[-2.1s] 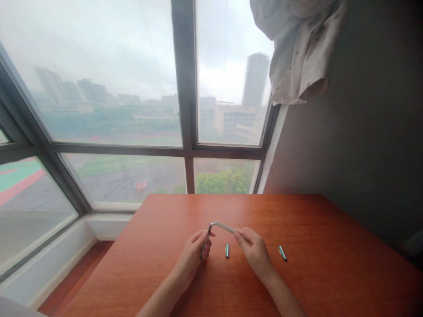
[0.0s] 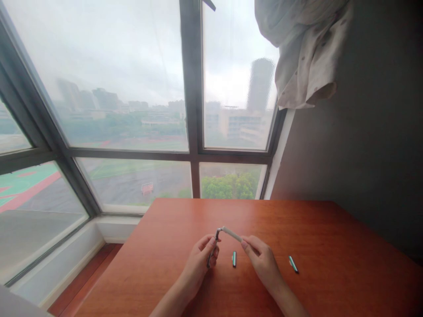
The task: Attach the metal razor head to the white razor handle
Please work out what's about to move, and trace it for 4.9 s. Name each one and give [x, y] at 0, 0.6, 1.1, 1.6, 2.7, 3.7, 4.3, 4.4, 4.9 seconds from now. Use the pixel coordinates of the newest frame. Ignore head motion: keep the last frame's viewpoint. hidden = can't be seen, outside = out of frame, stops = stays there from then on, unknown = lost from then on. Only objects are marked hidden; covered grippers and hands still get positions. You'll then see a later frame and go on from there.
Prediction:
metal razor with dark grip: [213, 247] [214, 243] [214, 239] [213, 237] [214, 236] [215, 244] stops

